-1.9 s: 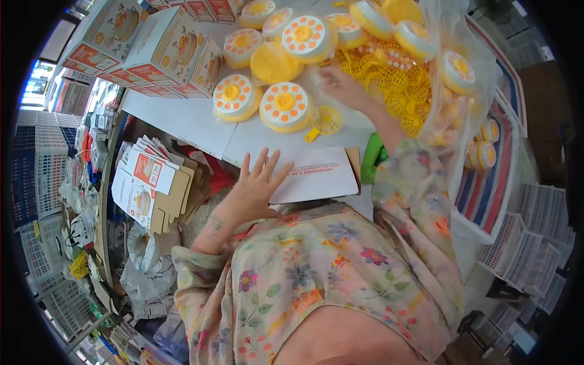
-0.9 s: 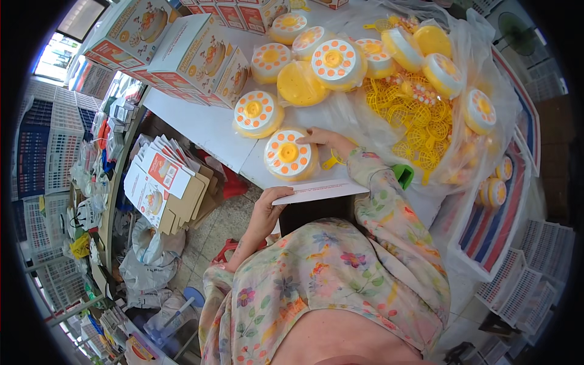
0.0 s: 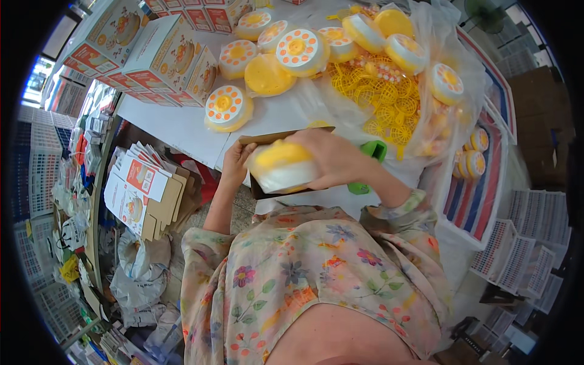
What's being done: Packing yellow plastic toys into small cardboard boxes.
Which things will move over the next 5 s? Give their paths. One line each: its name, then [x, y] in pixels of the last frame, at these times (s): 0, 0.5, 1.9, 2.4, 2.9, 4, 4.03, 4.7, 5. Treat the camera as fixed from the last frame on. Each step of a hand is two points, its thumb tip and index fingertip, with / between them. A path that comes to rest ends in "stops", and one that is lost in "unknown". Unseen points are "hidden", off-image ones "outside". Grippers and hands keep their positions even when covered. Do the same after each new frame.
white and orange cardboard toy box: [287, 160] [288, 150] [309, 151] [309, 151] [309, 151] [309, 151] [315, 143] [333, 132] [333, 135]
round yellow and white toy with orange dots: [283, 166] [299, 157] hidden [304, 156] [298, 146] [291, 152] stops
bagged yellow duck toy: hidden hidden [315, 137] [250, 160] [282, 168] [274, 174] stops
left hand: [254, 144]/[257, 142] [250, 134]/[250, 131] [326, 164]/[319, 124] [260, 169]/[248, 146] [282, 184]/[285, 159] [270, 176]/[278, 168] [272, 176]/[279, 168] [285, 181]/[288, 174] [279, 179]/[283, 172]
right hand: [308, 183]/[290, 141] [313, 141]/[309, 131] [336, 156]/[359, 122] [301, 174]/[292, 171] [301, 171]/[297, 139] [312, 162]/[307, 143] [330, 150]/[327, 133] [366, 132]/[379, 121] [387, 116]/[386, 106]

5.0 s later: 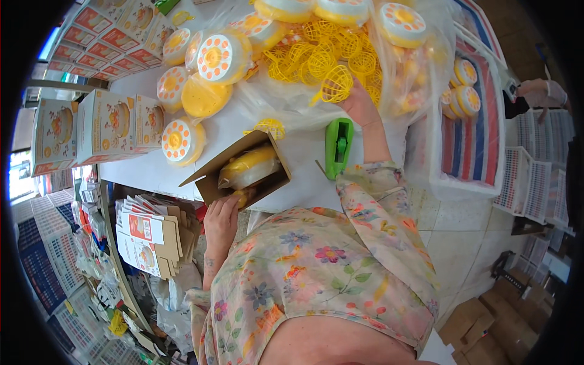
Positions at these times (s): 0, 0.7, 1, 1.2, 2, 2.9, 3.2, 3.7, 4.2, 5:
white and orange cardboard toy box: [242, 172] [243, 178] [240, 179] [239, 186] [235, 192] [238, 180] [243, 176] [245, 173] [245, 171] [252, 175]
yellow plastic net scoop: [269, 129] [264, 130] [294, 108] [324, 112] [286, 208] [254, 181] [263, 178] [263, 182] [263, 182] hidden
yellow plastic net scoop: [336, 85] [311, 98] [298, 105] [330, 107] [290, 207] [255, 179] [263, 177] hidden hidden hidden
left hand: [237, 206]/[238, 198] [240, 213]/[240, 206] [245, 210]/[245, 201] [254, 206]/[249, 189] [266, 193]/[268, 174] [194, 197]/[189, 182] [203, 201]/[201, 189] [231, 190]/[214, 178] [226, 183]/[203, 158] [245, 207]/[241, 166]
right hand: [340, 90]/[338, 77] [271, 124]/[255, 117] [307, 110]/[304, 93] [344, 113]/[348, 91] [314, 193]/[296, 190] [255, 203]/[241, 168] [277, 189]/[262, 173] [273, 168]/[280, 142] [273, 164]/[283, 127] [287, 188]/[256, 158]

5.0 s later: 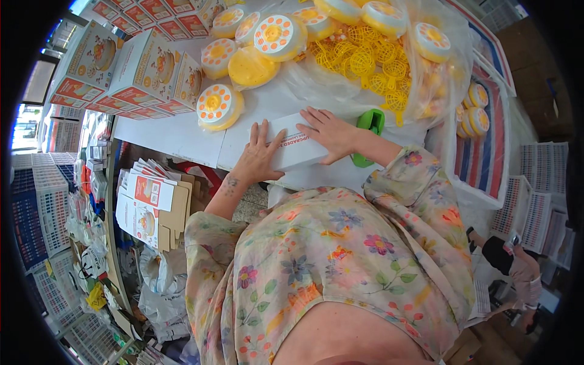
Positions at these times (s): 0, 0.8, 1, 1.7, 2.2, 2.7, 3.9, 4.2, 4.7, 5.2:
white and orange cardboard toy box: [294, 141] [279, 132] [279, 130] [286, 125] [285, 125] [284, 126] [287, 122] [285, 129] [234, 101] [98, 55]
left hand: [279, 174]/[285, 131] [287, 166]/[285, 138] [294, 161]/[301, 142] [296, 152]/[302, 136] [298, 150]/[302, 136] [297, 149]/[299, 135] [294, 151]/[283, 128] [256, 148]/[244, 146] [234, 158]/[180, 142] [93, 77]/[62, 86]
right hand: [324, 160]/[300, 126] [320, 143]/[306, 130] [324, 138]/[310, 127] [368, 156]/[368, 157] [366, 171]/[364, 175] [342, 168]/[343, 172] [313, 147]/[318, 141] [313, 142]/[327, 123] [271, 107]/[276, 80] [116, 18]/outside

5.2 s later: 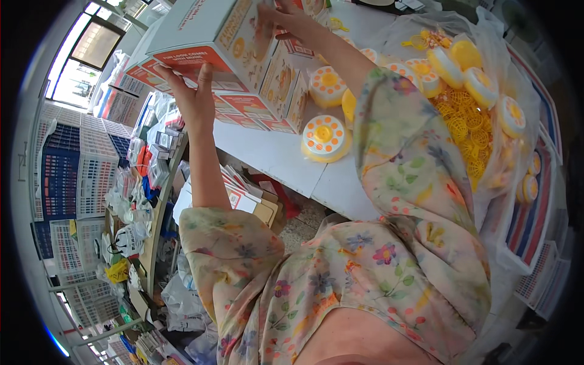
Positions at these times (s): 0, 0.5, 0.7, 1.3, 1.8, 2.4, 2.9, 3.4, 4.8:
white and orange cardboard toy box: [214, 41] [219, 56] [219, 56] [301, 32] [267, 3] outside outside outside hidden
stack of white and orange toy boxes: [242, 91] [242, 91] [242, 91] [248, 76] [242, 59] [243, 37] [237, 39] [228, 42] [298, 49]
white and orange cardboard toy box: [235, 203] [235, 203] [235, 203] [235, 203] [235, 203] [235, 203] [235, 203] [235, 203] [201, 200]
left hand: [214, 67]/[161, 60] [223, 109]/[192, 101] [212, 139]/[200, 138] [208, 110]/[213, 108] [216, 82]/[219, 82] [226, 57]/[225, 58] [225, 60]/[226, 60] [216, 66]/[221, 65] [269, 208]/[248, 193]
right hand: [261, 8]/outside [278, 58]/[287, 50] [297, 86]/[289, 93] [326, 106]/[308, 108] [304, 85]/[297, 91] [297, 59]/[292, 66] [293, 61]/[289, 69] [295, 68]/[290, 77] [283, 175]/[283, 176]

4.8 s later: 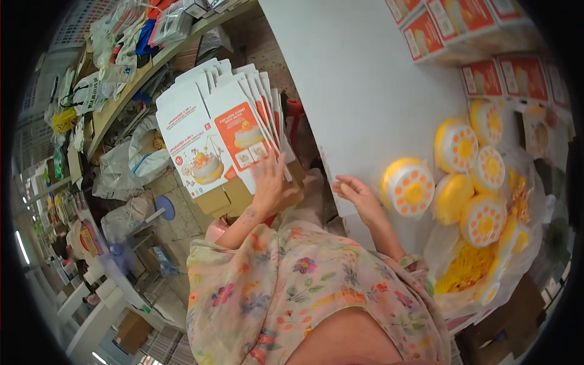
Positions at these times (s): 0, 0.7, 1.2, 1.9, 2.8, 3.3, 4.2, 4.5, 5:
white and orange cardboard toy box: [217, 151] [215, 158] [364, 272] [423, 301] [405, 302] [409, 311] [407, 306] [412, 305] [423, 296]
green tape dispenser: hidden [424, 323] [424, 323] [424, 323] [424, 323] [424, 323] [424, 323] [424, 323] [420, 299]
left hand: [291, 187]/[282, 154] [253, 254]/[248, 238] outside [426, 316]/[439, 287] [410, 297]/[423, 289] [390, 322]/[414, 308] [378, 319]/[401, 321] [381, 319]/[401, 324] [400, 317]/[416, 320]
right hand: [346, 184]/[340, 176] [384, 295]/[389, 280] [374, 328]/[394, 336] [428, 336]/[434, 331] [409, 321]/[420, 316] [423, 322]/[431, 315] [405, 325]/[419, 320] [421, 321]/[426, 305] [401, 295]/[411, 296]

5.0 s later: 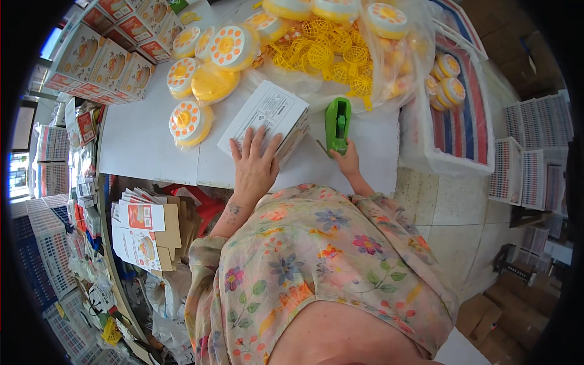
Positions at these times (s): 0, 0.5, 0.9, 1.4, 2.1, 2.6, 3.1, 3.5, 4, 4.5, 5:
white and orange cardboard toy box: [266, 124] [274, 124] [274, 123] [273, 124] [273, 123] [266, 139] [239, 130] [246, 141] [252, 147] [230, 140] [231, 135]
round yellow and white toy with orange dots: [190, 122] [190, 122] [190, 122] [190, 122] [190, 122] [190, 122] [190, 122] [190, 122] [194, 119] [149, 158] [233, 135]
green tape dispenser: [338, 126] [334, 104] stops
left hand: [273, 158]/[280, 137] [287, 160]/[287, 143] [286, 160]/[287, 142] [288, 156]/[287, 140] [288, 159]/[288, 137] [205, 154]/[230, 149] [224, 179]/[202, 157] [197, 162]/[196, 158] [184, 127]/[195, 130] [144, 186]/[147, 166] [228, 162]/[205, 131]
right hand: [331, 150]/[347, 137] [337, 121]/[340, 120] [344, 133]/[340, 136] [340, 140]/[340, 143] [297, 146]/[301, 148] [317, 118]/[311, 124] [287, 133]/[286, 109] [280, 131]/[277, 115] [282, 141]/[278, 130] [260, 122]/[238, 106] [259, 118]/[240, 102]

